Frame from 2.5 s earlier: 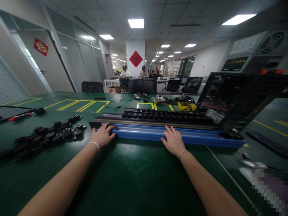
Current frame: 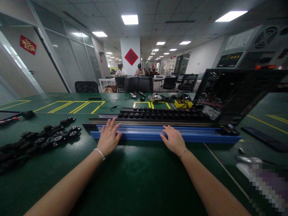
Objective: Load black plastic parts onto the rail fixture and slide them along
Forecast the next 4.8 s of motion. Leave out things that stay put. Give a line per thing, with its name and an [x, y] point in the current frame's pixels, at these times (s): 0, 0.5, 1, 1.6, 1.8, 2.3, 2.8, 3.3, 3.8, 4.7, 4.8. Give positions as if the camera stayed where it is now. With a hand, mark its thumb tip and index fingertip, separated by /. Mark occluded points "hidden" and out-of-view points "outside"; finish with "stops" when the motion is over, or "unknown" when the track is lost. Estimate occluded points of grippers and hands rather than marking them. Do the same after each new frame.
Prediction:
black plastic part: [225, 130] [223, 129] [222, 131] [220, 131] [219, 132] [216, 131] [213, 132] [209, 131] [206, 131] [201, 131] [200, 131]
left hand: [121, 132]/[120, 124] [137, 136]/[136, 135] [135, 136]/[135, 136] [136, 137]/[135, 136] stops
right hand: [162, 135]/[162, 133] [208, 132]/[218, 128] [213, 133]/[230, 130] [213, 132]/[228, 130] [213, 133]/[228, 131] [211, 133]/[219, 131] [209, 132]/[215, 131] [206, 132]/[212, 130] [203, 132]/[210, 130] [199, 132]/[206, 130] [199, 132]/[206, 130]

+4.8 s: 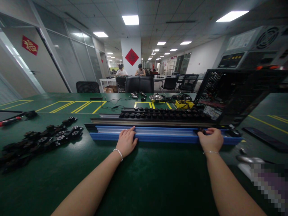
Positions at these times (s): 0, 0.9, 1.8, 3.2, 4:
black plastic part: [202, 131] [196, 131] [190, 130] [184, 131] [175, 130]
right hand: [200, 132]/[208, 130] [195, 132]/[201, 129] [188, 132]/[194, 128] [182, 133]/[184, 128] [174, 132]/[177, 129]

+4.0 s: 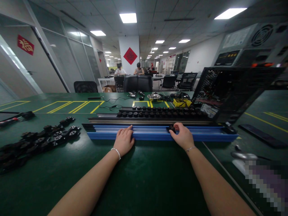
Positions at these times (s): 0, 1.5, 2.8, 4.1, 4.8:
black plastic part: [172, 128] [163, 129] [156, 129] [151, 129] [146, 128]
left hand: [133, 138]/[134, 134] [133, 139]/[134, 134] [133, 139]/[134, 134] [144, 149]/[147, 132] [155, 147]/[153, 128]
right hand: [171, 131]/[174, 127] [165, 131]/[166, 127] [160, 136]/[159, 131] [156, 139]/[154, 131] [155, 141]/[151, 130]

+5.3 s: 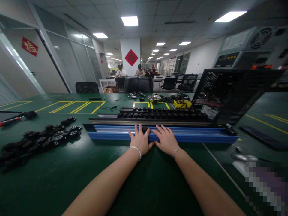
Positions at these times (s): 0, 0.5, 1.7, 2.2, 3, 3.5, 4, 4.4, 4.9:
black plastic part: [144, 128] [141, 129] [135, 128] [131, 128] [127, 128] [124, 128] [120, 127] [116, 127] [112, 127]
left hand: [154, 143]/[149, 128] [149, 142]/[146, 128] [144, 139]/[141, 127] [139, 139]/[136, 127] [134, 138]/[132, 127] [132, 137]/[130, 127] unknown
right hand: [156, 141]/[152, 130] [156, 138]/[155, 135] [158, 137]/[158, 134] stops

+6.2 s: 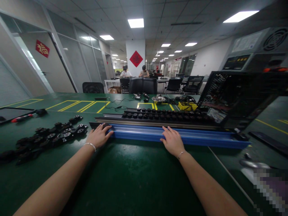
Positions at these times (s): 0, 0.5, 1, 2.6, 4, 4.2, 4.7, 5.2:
black plastic part: [105, 126] [99, 126] [88, 128] [83, 126] stops
black plastic part: [241, 137] [241, 137] [241, 137] [241, 137] hidden hidden hidden [216, 133]
left hand: [112, 132]/[111, 126] [106, 130]/[105, 126] [95, 130]/[96, 127] [140, 136]/[139, 127] stops
right hand: [162, 139]/[162, 136] [162, 139]/[162, 136] [162, 139]/[162, 137] [198, 124]/[205, 118] unknown

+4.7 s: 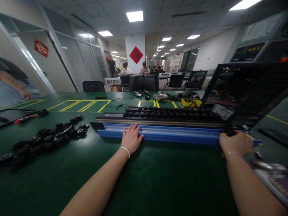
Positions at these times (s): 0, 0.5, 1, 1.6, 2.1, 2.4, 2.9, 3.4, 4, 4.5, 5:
black plastic part: hidden [224, 131] [220, 131] [213, 131] [209, 130] [207, 130] [203, 130] [200, 130] [197, 130] [193, 129] [190, 129]

